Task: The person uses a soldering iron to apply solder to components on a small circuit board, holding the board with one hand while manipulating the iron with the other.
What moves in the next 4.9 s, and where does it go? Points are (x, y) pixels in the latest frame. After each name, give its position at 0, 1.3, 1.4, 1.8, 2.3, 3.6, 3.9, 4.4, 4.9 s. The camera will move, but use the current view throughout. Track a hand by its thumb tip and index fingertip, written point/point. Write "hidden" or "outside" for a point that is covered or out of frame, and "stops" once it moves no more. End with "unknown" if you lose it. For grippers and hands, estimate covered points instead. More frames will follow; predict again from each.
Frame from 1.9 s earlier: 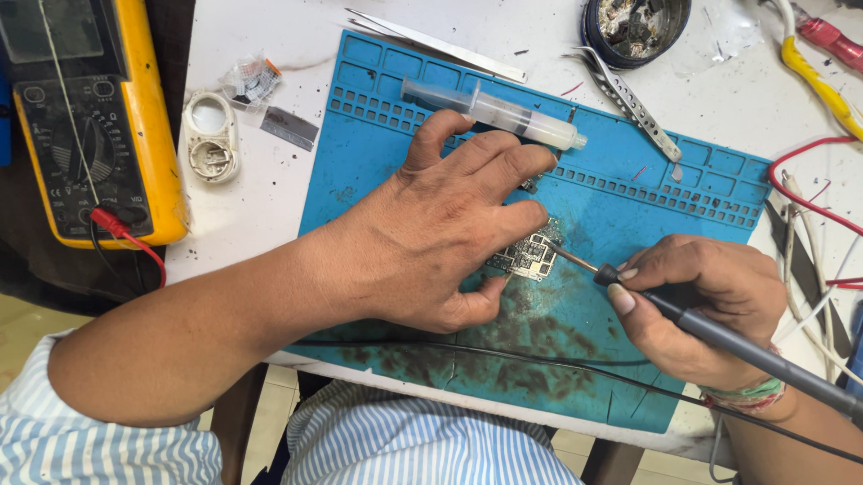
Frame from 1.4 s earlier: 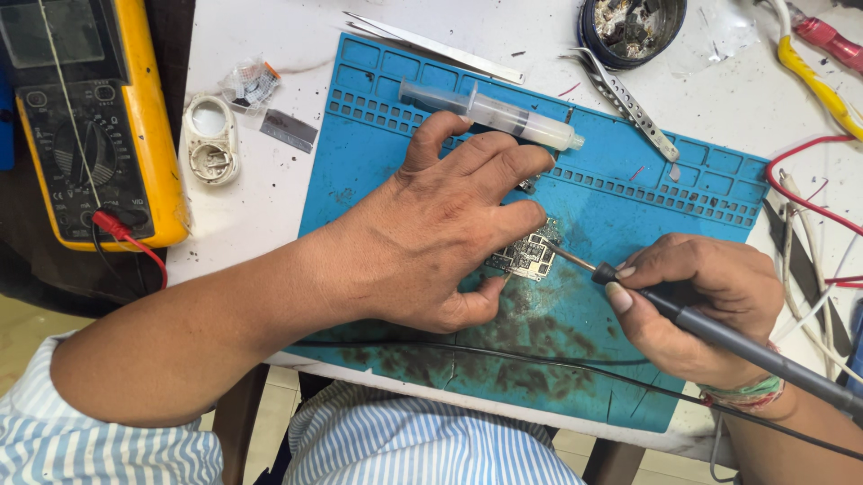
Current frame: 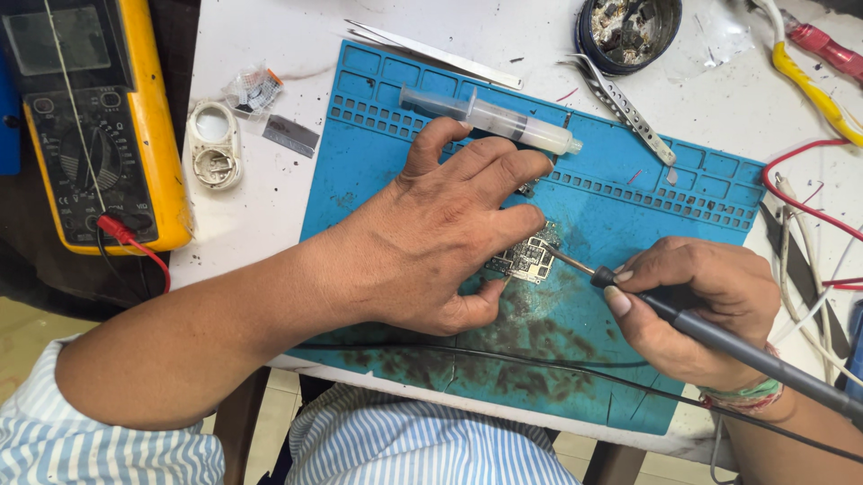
gray soldering iron: (704, 333) (706, 331) (705, 330) (720, 322) (714, 303) (734, 329) (733, 335) (713, 346) (700, 339)
right hand: (618, 287)/(635, 282) (620, 288)/(637, 286) (620, 287)/(637, 285) (631, 282)/(646, 279) (634, 255)/(645, 251) (643, 266)/(657, 263) (650, 276)/(663, 274) (619, 290)/(640, 289) (609, 288)/(630, 280)

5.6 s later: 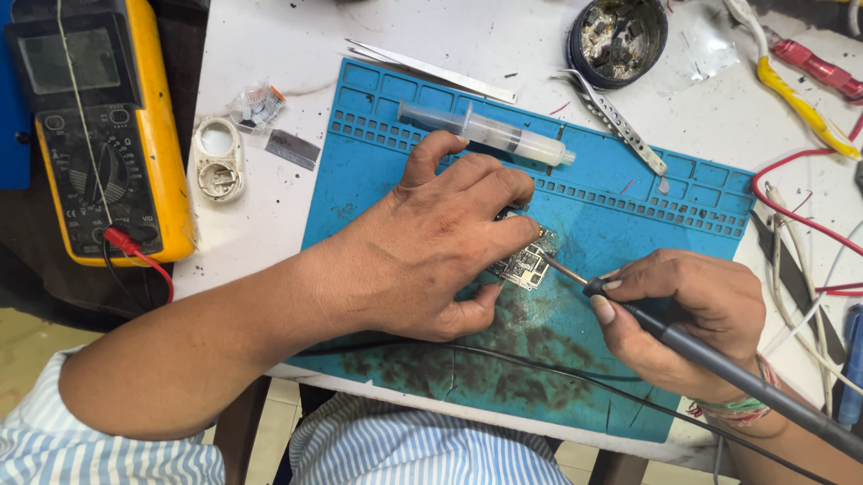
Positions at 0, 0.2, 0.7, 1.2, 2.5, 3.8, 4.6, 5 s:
gray soldering iron: (693, 349) (693, 347) (691, 350) (677, 362) (683, 359) (681, 359) (677, 367) (673, 369)
right hand: (601, 295)/(624, 289) (600, 295)/(620, 288) (601, 295)/(623, 287) (595, 301)/(620, 299) (598, 299)/(621, 294) (598, 297)/(623, 296) (594, 309)/(613, 304) (595, 309)/(610, 304)

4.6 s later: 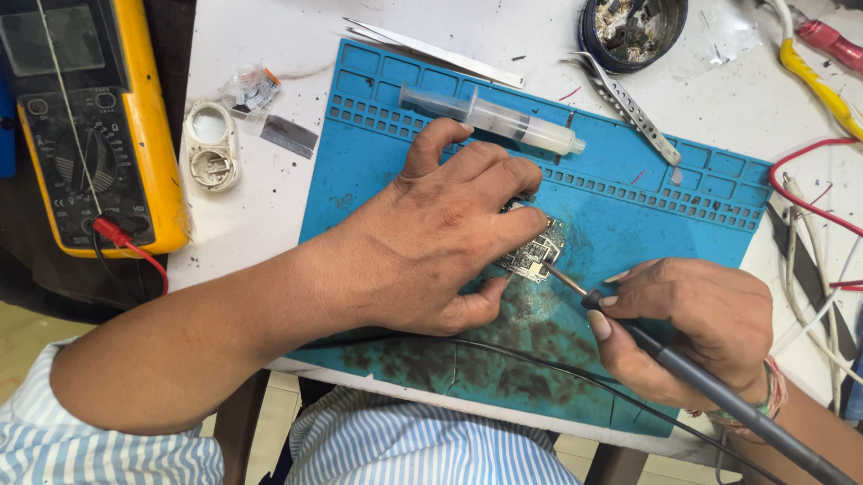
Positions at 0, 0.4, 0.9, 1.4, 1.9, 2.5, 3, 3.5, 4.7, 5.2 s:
gray soldering iron: (685, 372) (680, 373) (676, 382) (700, 382) (703, 362) (687, 351) stops
left hand: (495, 291)/(533, 228) (494, 290)/(534, 227) (498, 292)/(533, 228) (482, 314)/(531, 227) (498, 306)/(512, 226) (489, 308)/(514, 240) stops
right hand: (599, 310)/(620, 305) (600, 310)/(616, 305) (597, 319)/(615, 310) (617, 309)/(635, 308) (611, 301)/(633, 291) (598, 301)/(628, 295) (595, 299)/(626, 295) (595, 298)/(621, 291) stops

